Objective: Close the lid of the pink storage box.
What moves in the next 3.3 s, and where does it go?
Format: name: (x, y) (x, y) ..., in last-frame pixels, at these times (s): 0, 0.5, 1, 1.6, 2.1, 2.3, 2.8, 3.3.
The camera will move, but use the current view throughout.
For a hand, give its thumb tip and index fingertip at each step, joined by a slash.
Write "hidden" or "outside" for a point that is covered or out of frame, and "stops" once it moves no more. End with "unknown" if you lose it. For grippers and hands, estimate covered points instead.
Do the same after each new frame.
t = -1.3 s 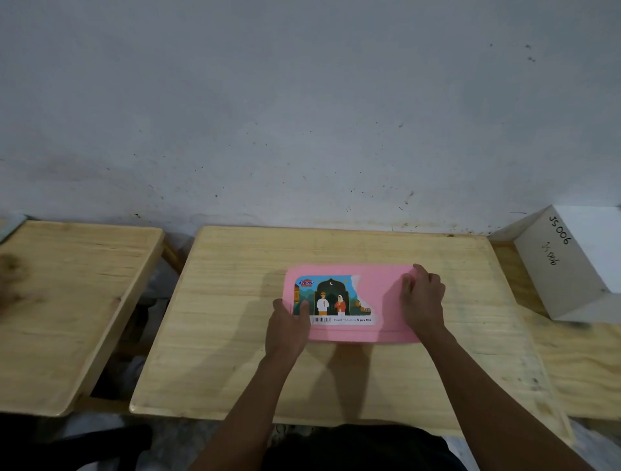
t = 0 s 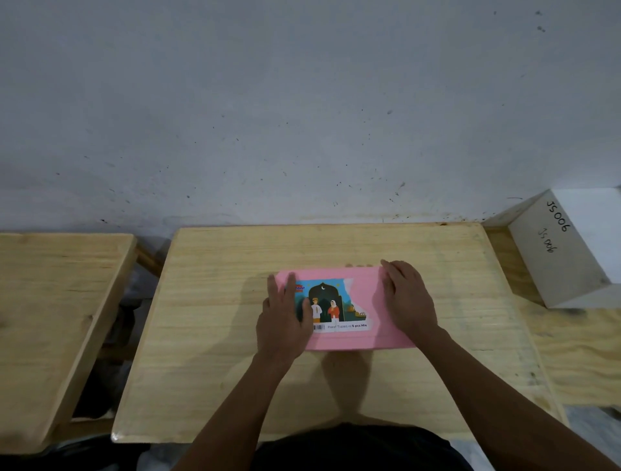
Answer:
pink storage box with picture label: (347, 309) (355, 310) (348, 309) (347, 309) (346, 299) (349, 268) (347, 238) (349, 236)
left hand: (305, 299)/(289, 273) (312, 298)/(293, 272) (311, 300)/(292, 274) (296, 295)/(282, 280) (279, 281)/(287, 302) (286, 251)/(291, 269) (294, 232)/(301, 242) (292, 224)/(286, 220)
right hand: (389, 275)/(387, 261) (403, 263)/(390, 266) (404, 268)/(401, 262) (400, 287)/(418, 271) (412, 285)/(408, 271) (412, 263)/(412, 248) (406, 229)/(401, 214) (402, 217)/(392, 218)

